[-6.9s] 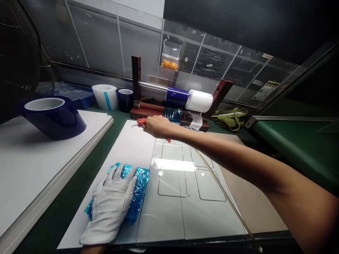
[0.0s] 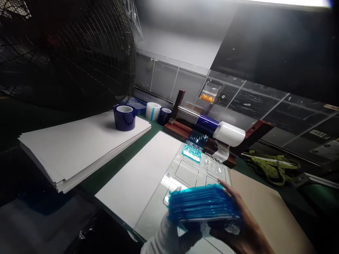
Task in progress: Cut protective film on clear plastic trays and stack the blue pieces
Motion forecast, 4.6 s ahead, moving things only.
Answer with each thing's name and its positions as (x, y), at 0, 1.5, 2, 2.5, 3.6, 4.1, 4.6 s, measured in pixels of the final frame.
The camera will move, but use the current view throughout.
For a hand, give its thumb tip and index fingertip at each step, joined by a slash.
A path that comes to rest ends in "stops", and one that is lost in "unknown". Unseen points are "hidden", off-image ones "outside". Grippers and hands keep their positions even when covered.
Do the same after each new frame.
stack of blue film-covered pieces: (204, 207) (199, 214) (194, 210) (204, 211) (198, 220) (195, 222) (191, 216)
left hand: (194, 238)/(175, 191) (200, 228)/(183, 186) unknown
right hand: (211, 223)/(220, 184) (200, 244)/(212, 204) (199, 230)/(217, 197) (208, 220)/(211, 193) (201, 239)/(207, 204) (203, 238)/(211, 204) (204, 237)/(218, 203)

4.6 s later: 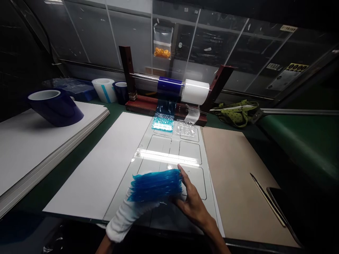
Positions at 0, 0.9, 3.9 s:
stack of blue film-covered pieces: (157, 187) (165, 187) (161, 218)
left hand: (161, 196)/(156, 173) (159, 180)/(152, 161) (175, 208)/(167, 172)
right hand: (171, 198)/(182, 165) (183, 202)/(185, 190) (187, 218)/(172, 185)

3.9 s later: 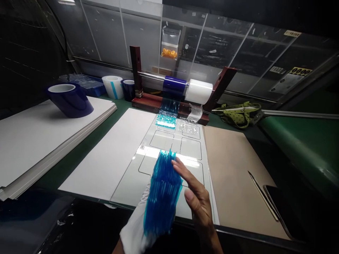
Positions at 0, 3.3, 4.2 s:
stack of blue film-covered pieces: (163, 193) (176, 208) (174, 211)
right hand: (186, 192)/(174, 167) (178, 199)/(183, 176) (187, 198)/(183, 176)

